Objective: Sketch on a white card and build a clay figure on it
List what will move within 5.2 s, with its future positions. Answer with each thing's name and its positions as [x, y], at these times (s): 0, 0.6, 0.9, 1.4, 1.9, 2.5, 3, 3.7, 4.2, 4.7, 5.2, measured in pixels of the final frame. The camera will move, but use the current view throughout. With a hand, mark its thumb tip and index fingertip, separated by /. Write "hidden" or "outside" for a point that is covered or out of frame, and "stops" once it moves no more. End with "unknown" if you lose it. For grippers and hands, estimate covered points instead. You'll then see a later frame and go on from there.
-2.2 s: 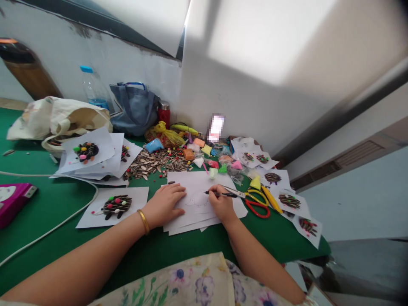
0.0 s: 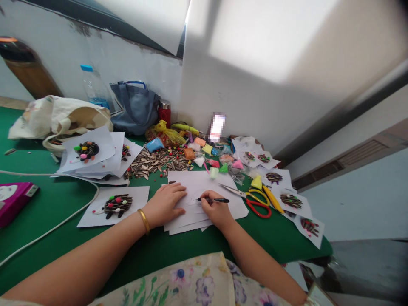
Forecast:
black pen: [214, 200] [216, 198] [216, 198] [215, 202] [215, 200] [216, 199] [217, 198] [215, 200] [218, 200] [222, 199] [221, 195]
right hand: [204, 199]/[200, 200] [206, 198]/[203, 199] [206, 197]/[203, 197] [204, 201]/[202, 201] [206, 200]/[203, 201] [208, 199]/[205, 200] [209, 199]/[206, 199] [207, 202]/[203, 202] [210, 200]/[206, 201] [213, 198]/[209, 199] [212, 193]/[207, 191]

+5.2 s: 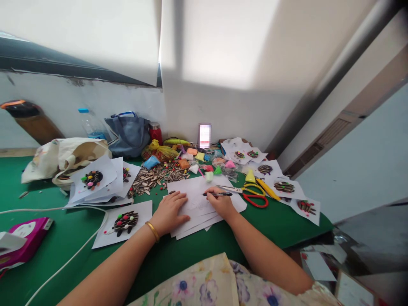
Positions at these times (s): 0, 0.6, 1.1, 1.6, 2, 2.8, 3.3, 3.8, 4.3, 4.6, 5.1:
black pen: [217, 195] [215, 196] [215, 196] [209, 203] [208, 204] [210, 202] [209, 203] [205, 206] [205, 206] [205, 205] [218, 195]
right hand: [209, 194]/[205, 193] [207, 195]/[204, 197] [207, 197]/[204, 199] [201, 205]/[197, 205] [199, 206]/[195, 207] [201, 204]/[197, 205] [198, 203]/[195, 204] [195, 208]/[191, 207] [195, 208]/[191, 208] [196, 208]/[192, 208] [208, 195]/[205, 195]

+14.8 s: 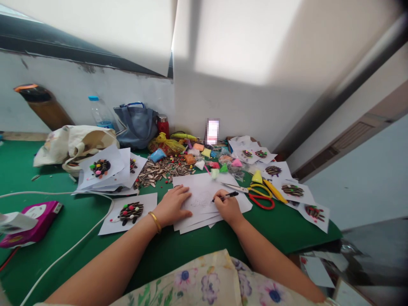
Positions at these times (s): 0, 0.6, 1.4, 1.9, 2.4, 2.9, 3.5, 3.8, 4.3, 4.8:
white card with pen sketch: [198, 198] [198, 198] [196, 192] [195, 193] [194, 185] stops
small packet of white clay: [200, 165] [200, 165] [200, 165] [200, 165] [199, 165] [196, 173] [194, 193] stops
right hand: [218, 198]/[215, 200] [219, 196]/[216, 198] [222, 191]/[216, 186] [221, 191]/[218, 184] [200, 168]/[202, 161] [200, 181]/[201, 172] [196, 197]/[194, 187] [198, 197]/[192, 191] [196, 199]/[192, 197] [198, 197]/[196, 194]

